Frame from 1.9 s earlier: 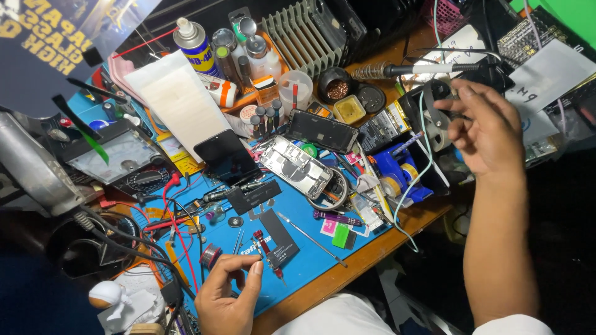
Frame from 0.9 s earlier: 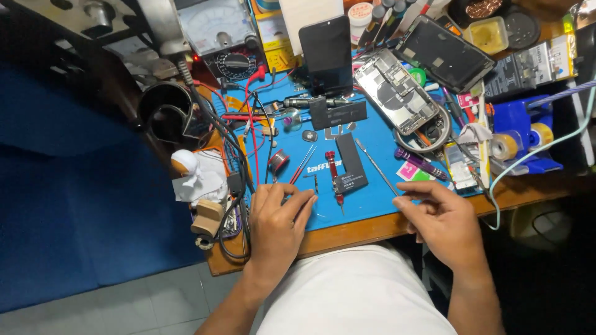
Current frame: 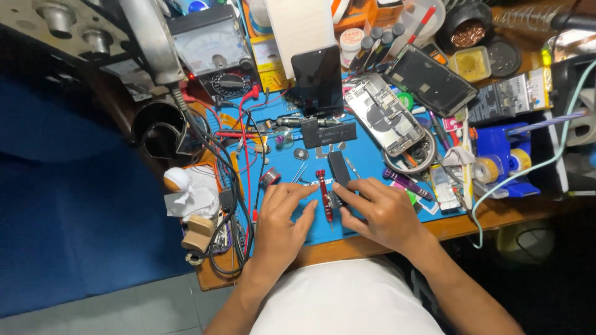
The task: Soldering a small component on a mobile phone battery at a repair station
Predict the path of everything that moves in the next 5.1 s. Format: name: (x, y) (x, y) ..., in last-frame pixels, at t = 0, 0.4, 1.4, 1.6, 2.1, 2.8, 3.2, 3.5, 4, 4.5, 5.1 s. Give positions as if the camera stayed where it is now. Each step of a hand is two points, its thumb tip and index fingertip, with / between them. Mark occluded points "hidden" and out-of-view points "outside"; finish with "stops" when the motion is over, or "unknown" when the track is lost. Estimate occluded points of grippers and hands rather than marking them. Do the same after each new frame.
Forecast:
black L-shaped phone battery: (340, 175) (381, 205) (368, 192) (369, 185) (366, 199) (365, 223) (342, 216) (298, 209) (304, 203) (321, 201) (326, 201)
red precision screwdriver: (325, 196) (325, 196) (325, 196) (325, 196) (325, 196) (325, 196) (325, 196) (325, 196) (339, 185) (370, 171) (370, 175)
black and white soldering iron: (575, 20) (575, 20) (575, 20) (575, 20) (575, 20) (575, 20) (575, 20) (575, 20) (575, 20) (575, 20) (594, 33)
left hand: (316, 202)/(320, 187) (370, 185)/(368, 172) (344, 175)/(341, 167) (370, 199)/(364, 166) (349, 189)/(357, 178) (364, 196)/(364, 187) (349, 195)/(343, 184) (303, 178)/(305, 168) (314, 190)/(312, 173) (328, 194)/(326, 183) (332, 191)/(330, 180)
right hand: (344, 203)/(335, 189) (404, 189)/(400, 200) (386, 189)/(384, 182) (369, 197)/(379, 180) (397, 183)/(399, 168) (378, 195)/(374, 196) (381, 200)/(385, 189) (383, 198)/(380, 195) (339, 202)/(338, 171) (374, 186)/(379, 172) outside

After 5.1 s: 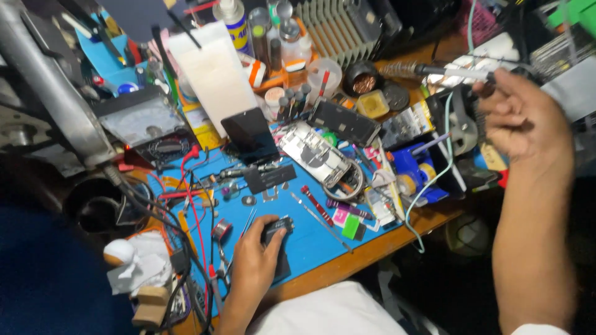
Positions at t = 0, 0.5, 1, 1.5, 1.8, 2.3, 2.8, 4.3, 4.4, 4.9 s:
black L-shaped phone battery: (279, 240) (277, 238) (278, 237) (275, 238) (275, 236) (284, 253) (282, 248) (277, 235) stops
black and white soldering iron: (447, 72) (410, 159) (377, 238) (362, 227) (362, 225) (379, 227) (374, 227) (360, 229) stops
left hand: (282, 229)/(279, 219) (279, 233)/(275, 220) (282, 233)/(277, 220) (280, 234)/(276, 219) (281, 230)/(277, 217) (293, 254)/(287, 240) (290, 247)/(289, 243) (286, 234)/(274, 236) stops
right hand: (498, 72)/(485, 85) (480, 126)/(471, 112) (375, 236)/(365, 229) (358, 221)/(350, 218) (359, 220)/(353, 216) (385, 218)/(374, 218) (381, 221)/(371, 220) (358, 221)/(352, 223) stops

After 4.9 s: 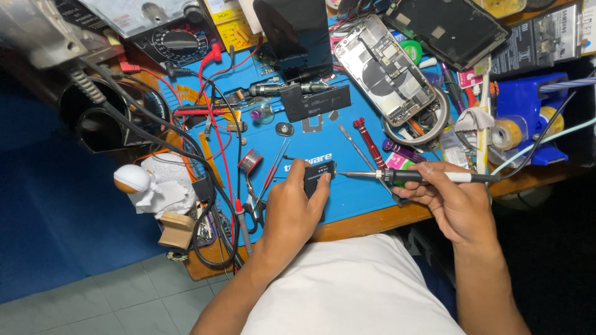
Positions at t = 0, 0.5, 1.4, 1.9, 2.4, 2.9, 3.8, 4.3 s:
black L-shaped phone battery: (317, 177) (316, 177) (316, 179) (315, 178) (316, 179) (316, 180) (322, 191) (322, 186)
black and white soldering iron: (419, 176) (419, 180) (429, 191) (431, 199) (446, 193) (475, 193) (459, 188) (428, 178)
left hand: (329, 178)/(314, 177) (328, 177)/(313, 179) (326, 178)/(313, 181) (326, 178)/(313, 179) (325, 179)/(312, 179) (325, 180)/(314, 185) (330, 185)/(325, 187) (328, 178)/(322, 185)
right hand: (424, 169)/(414, 168) (423, 172)/(416, 171) (428, 184)/(419, 184) (434, 214)/(430, 193) (457, 187)/(445, 188) (484, 187)/(472, 186) (482, 186)/(460, 183) (429, 169)/(417, 167)

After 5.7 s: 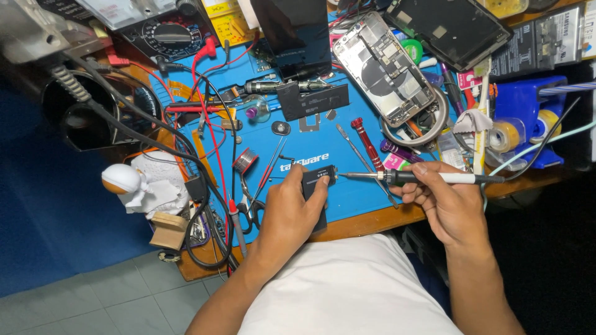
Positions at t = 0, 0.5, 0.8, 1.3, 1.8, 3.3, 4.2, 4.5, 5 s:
black L-shaped phone battery: (315, 186) (316, 186) (317, 185) (317, 184) (318, 184) (306, 198) (321, 218) (316, 211) (315, 216)
black and white soldering iron: (418, 177) (418, 179) (418, 179) (417, 179) (417, 179) (435, 184) stops
left hand: (323, 178)/(317, 185) (324, 178)/(318, 185) (325, 180)/(317, 186) (325, 180)/(317, 187) (325, 180)/(317, 185) (306, 189)/(302, 193) (321, 227)/(329, 217) (331, 227)/(326, 212) (330, 234)/(324, 221)
right hand: (419, 168)/(407, 167) (417, 170)/(406, 169) (416, 169)/(405, 168) (417, 169)/(407, 168) (417, 170)/(406, 169) (433, 175)/(421, 175) (429, 174)/(418, 172) (432, 175)/(422, 174) (435, 176)/(425, 176)

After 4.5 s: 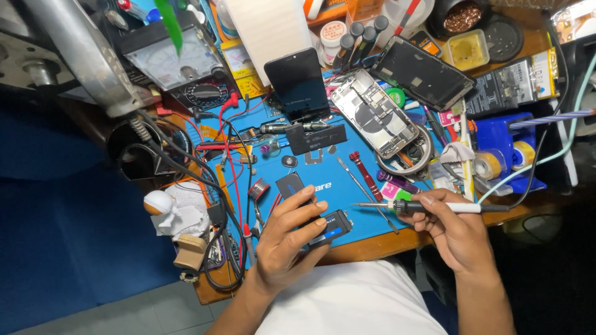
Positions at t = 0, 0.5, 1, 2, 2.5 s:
black L-shaped phone battery: (315, 223) (316, 230) (288, 229) (322, 257) (323, 259)
black and white soldering iron: (428, 207) (429, 207) (430, 207) (429, 220) (426, 221)
left hand: (329, 238)/(322, 223) (330, 247)/(322, 232) (300, 229)/(288, 223) (331, 230)/(316, 235) (335, 233)/(322, 237)
right hand: (426, 199)/(418, 199) (429, 200)/(420, 200) (430, 200)/(423, 199) (431, 212)/(419, 213) (426, 214)/(414, 214)

